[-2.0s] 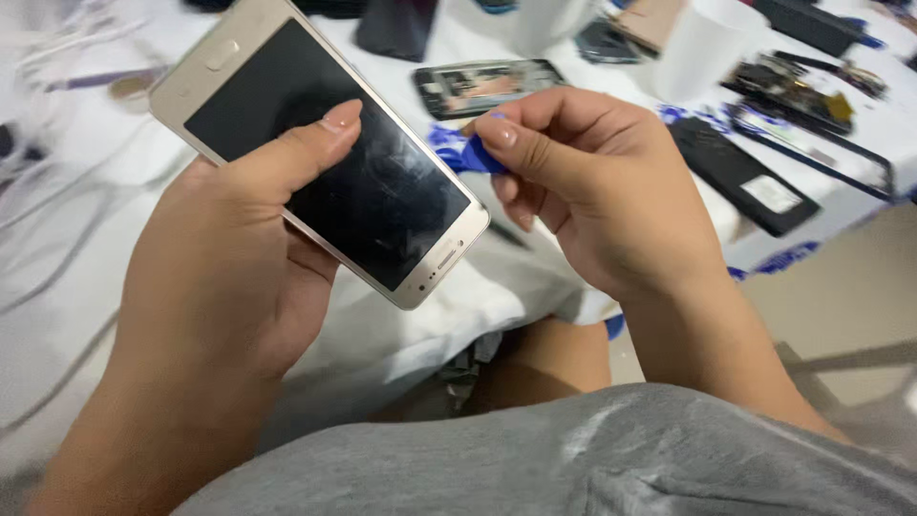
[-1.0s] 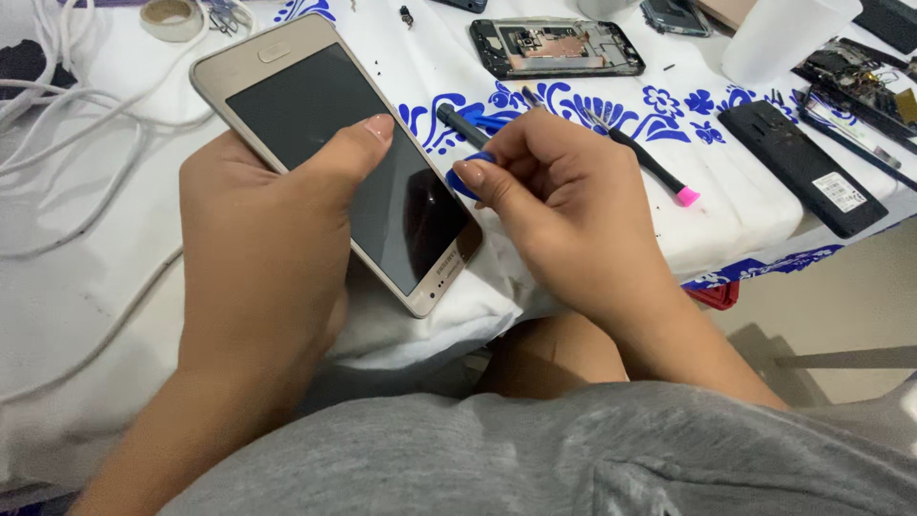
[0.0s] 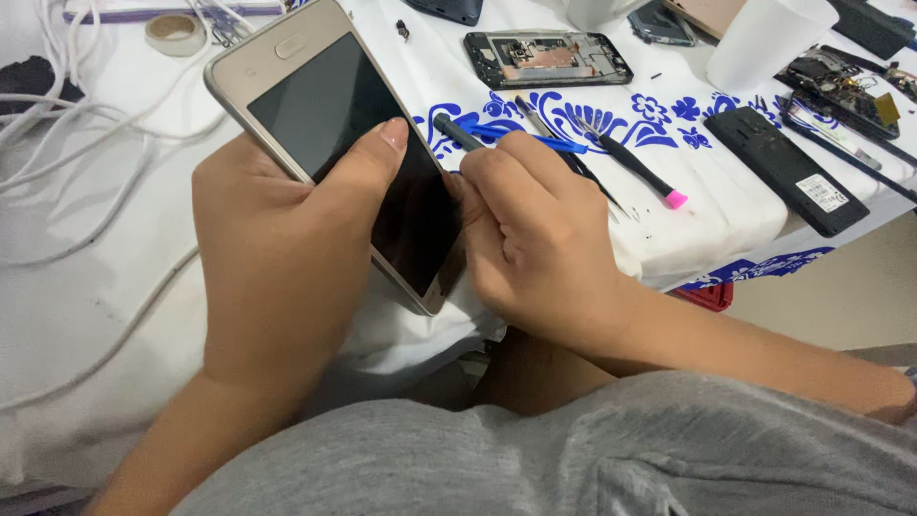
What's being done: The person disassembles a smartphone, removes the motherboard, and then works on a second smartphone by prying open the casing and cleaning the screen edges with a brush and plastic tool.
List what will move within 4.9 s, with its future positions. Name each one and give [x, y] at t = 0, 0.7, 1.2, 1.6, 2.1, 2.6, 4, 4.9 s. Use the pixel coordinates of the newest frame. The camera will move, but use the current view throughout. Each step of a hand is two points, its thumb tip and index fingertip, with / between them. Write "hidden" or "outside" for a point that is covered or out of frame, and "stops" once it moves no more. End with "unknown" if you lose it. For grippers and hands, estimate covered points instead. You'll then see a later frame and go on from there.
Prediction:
gold Samsung smartphone: [344, 151] [334, 134] [318, 141] [307, 126] [332, 157] [358, 172] [333, 134] [359, 165]
blue plastic opening pick: hidden hidden hidden hidden [454, 167] [480, 173] [482, 177] [452, 207]
left hand: [387, 133]/[402, 151] [377, 117]/[390, 143] [355, 117]/[371, 150] [349, 114]/[367, 133] [366, 147]/[374, 145] [405, 185]/[414, 165] [418, 181]/[404, 139] [412, 195]/[420, 224]
right hand: [460, 181]/[463, 180] [450, 160]/[451, 160] [443, 172]/[433, 165] [426, 147]/[428, 154] [455, 165]/[459, 163] [493, 157]/[485, 181] [485, 168]/[481, 180] [458, 198]/[465, 199]

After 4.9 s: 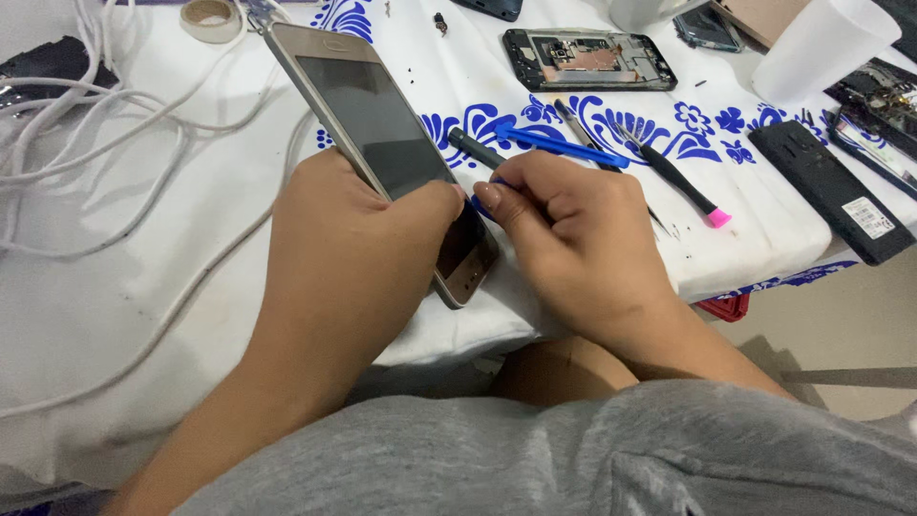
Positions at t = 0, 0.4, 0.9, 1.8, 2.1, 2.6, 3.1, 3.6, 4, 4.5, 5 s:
gold Samsung smartphone: [390, 158] [387, 154] [399, 148] [391, 138] [393, 139] [390, 143] [382, 138] [367, 139] [344, 123] [330, 125] [313, 130]
blue plastic opening pick: [480, 204] [482, 214] [477, 212] hidden hidden hidden [475, 181] [477, 147] [448, 147] [434, 147] [425, 146]
left hand: [443, 191]/[449, 220] [424, 167]/[431, 213] [434, 183]/[414, 230] [431, 193]/[435, 228] [436, 191]/[436, 222] [428, 178]/[433, 203] [413, 156]/[438, 173] [372, 84]/[408, 144] [284, 61]/[337, 128] [302, 53]/[338, 92] [286, 56]/[332, 88]
right hand: [486, 195]/[492, 196] [478, 193]/[485, 211] [480, 195]/[482, 199] [466, 181]/[475, 187] [472, 175]/[480, 186] [462, 172]/[473, 179] [471, 140]/[459, 171] [480, 163]/[498, 183] [448, 167]/[481, 199] [430, 161]/[465, 197] [425, 168]/[449, 188]

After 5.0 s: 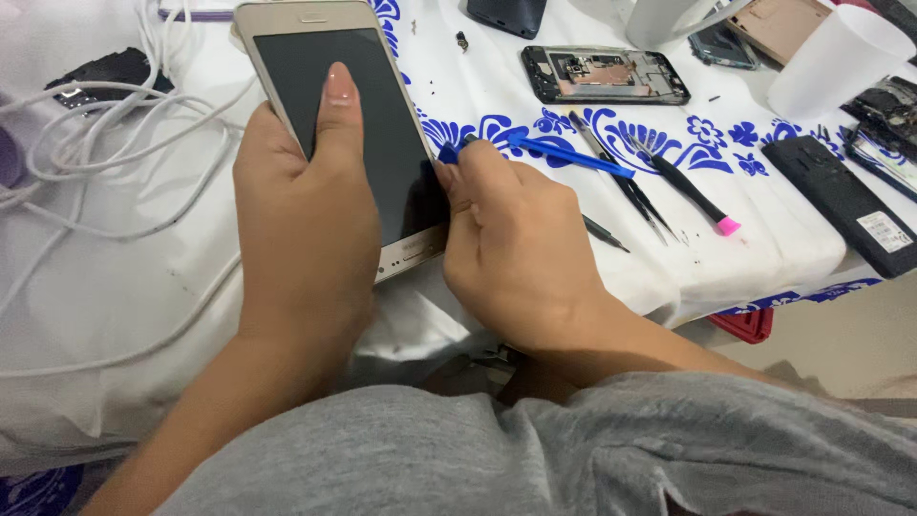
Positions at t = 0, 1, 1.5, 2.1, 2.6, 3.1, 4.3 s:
gold Samsung smartphone: [351, 139] [380, 140] [370, 138] [371, 123] [389, 130] stops
blue plastic opening pick: [450, 155] [471, 178] [462, 178] [460, 166] [471, 167] [475, 148] hidden
left hand: [331, 74]/[368, 102] [308, 54]/[390, 128] [285, 58]/[371, 137] [304, 46]/[360, 173] [346, 52]/[371, 185] [322, 54]/[369, 178] [331, 53]/[386, 161]
right hand: [450, 175]/[472, 193] [474, 152]/[483, 202] [457, 160]/[482, 215] [463, 154]/[488, 200] [454, 124]/[490, 170] [486, 133]/[482, 161] [457, 101]/[486, 141]

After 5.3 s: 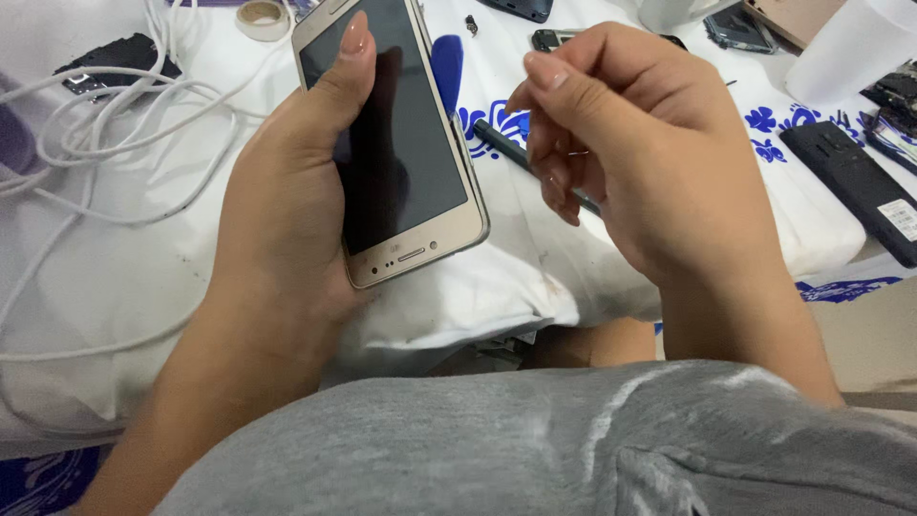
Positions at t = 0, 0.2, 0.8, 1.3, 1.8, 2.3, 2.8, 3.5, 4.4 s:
gold Samsung smartphone: [393, 132] [397, 133] [394, 134] [404, 122] [402, 137] [407, 143] [406, 143] [404, 144] [416, 120]
blue plastic opening pick: [447, 69] [441, 63] [480, 130] [481, 137] [477, 127] [457, 104] [446, 91] [450, 92] [493, 110]
left hand: [347, 37]/[402, 67] [348, 42]/[397, 54] [364, 48]/[392, 64] [344, 15]/[376, 125] [324, 14]/[400, 91] [316, 22]/[416, 70] [315, 32]/[403, 63] [317, 34]/[409, 69] [489, 139]/[403, 13]
right hand: [553, 62]/[538, 102] [543, 59]/[529, 99] [479, 130]/[502, 160] [479, 123]/[511, 167] [474, 78]/[498, 143] [471, 40]/[495, 123] [462, 17]/[477, 129] [486, 56]/[456, 112] [501, 66]/[484, 106]

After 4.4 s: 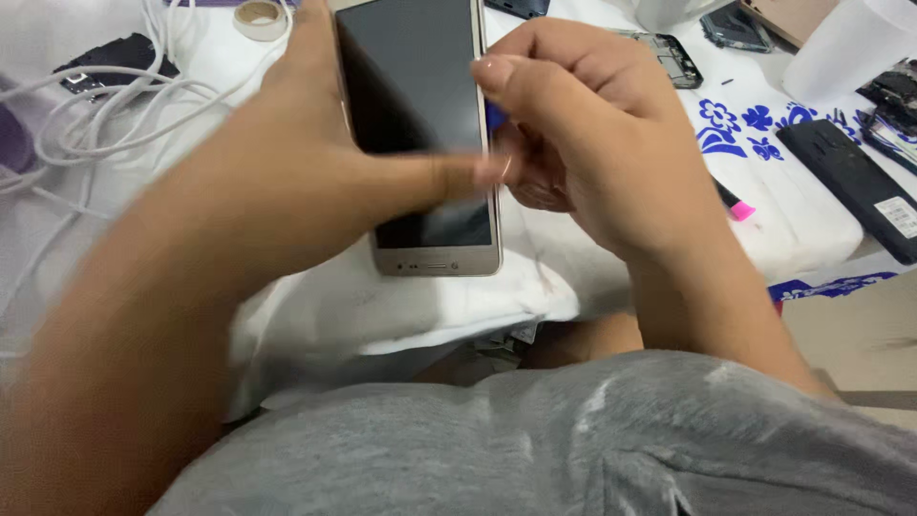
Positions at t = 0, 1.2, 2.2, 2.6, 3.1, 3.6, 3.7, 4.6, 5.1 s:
gold Samsung smartphone: [420, 122] [403, 105] [424, 139] [425, 145] [410, 124] [421, 103] [418, 101] [423, 93] [417, 105]
blue plastic opening pick: [494, 112] [428, 58] [502, 113] [502, 126] [505, 121] [540, 118] [539, 133] [541, 116] [543, 93]
left hand: [491, 140]/[408, 18] [426, 104]/[421, 48] [466, 122]/[418, 50] [443, 107]/[420, 79] [417, 87]/[395, 44] [434, 81]/[404, 25] [436, 85]/[408, 29] [452, 104]/[437, 61] [393, 54]/[401, 27]
right hand: [502, 68]/[486, 107] [490, 53]/[471, 104] [503, 92]/[514, 131] [509, 120]/[509, 158] [496, 139]/[523, 172] [518, 124]/[547, 142] [515, 125]/[548, 150] [519, 109]/[552, 162] [533, 101]/[559, 146]

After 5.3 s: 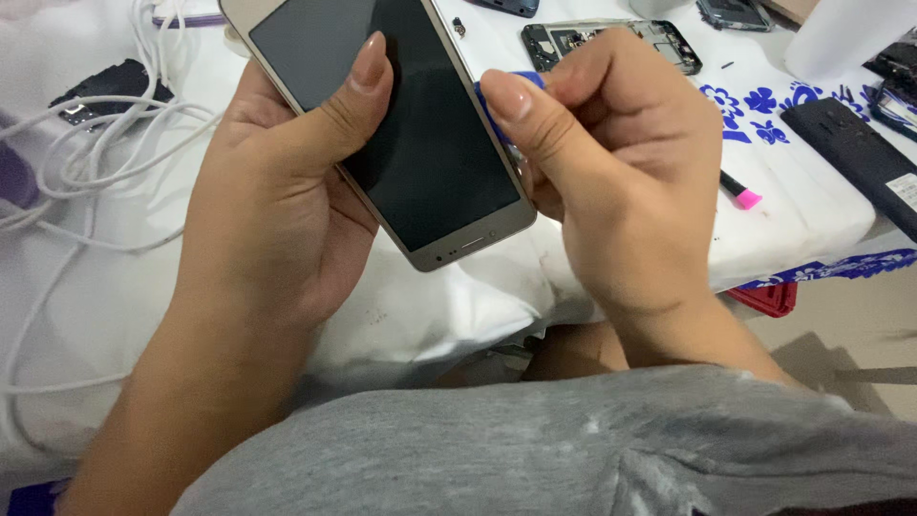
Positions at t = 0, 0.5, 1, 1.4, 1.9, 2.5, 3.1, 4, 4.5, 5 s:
gold Samsung smartphone: [387, 109] [389, 116] [384, 116] [386, 125] [396, 140] [388, 146] [394, 151] [396, 154] stops
blue plastic opening pick: [507, 103] [494, 109] [487, 108] [487, 131] [486, 132] [466, 123] [475, 139] [478, 141] [475, 152] [466, 140]
left hand: [358, 56]/[366, 19] [357, 55]/[377, 13] [381, 63]/[379, 23] [402, 89]/[353, 19] [423, 125]/[383, 20] [473, 151]/[391, 35] [464, 182]/[330, 25] [455, 173]/[371, 44] [460, 191]/[295, 24] [455, 182]/[292, 42]
right hand: [511, 90]/[537, 127] [522, 54]/[531, 97] [505, 60]/[524, 95] [497, 107]/[518, 131] [485, 94]/[511, 117] [484, 85]/[504, 128] [484, 95]/[500, 136] [486, 108]/[505, 142] [477, 114]/[490, 145] [464, 102]/[466, 134]

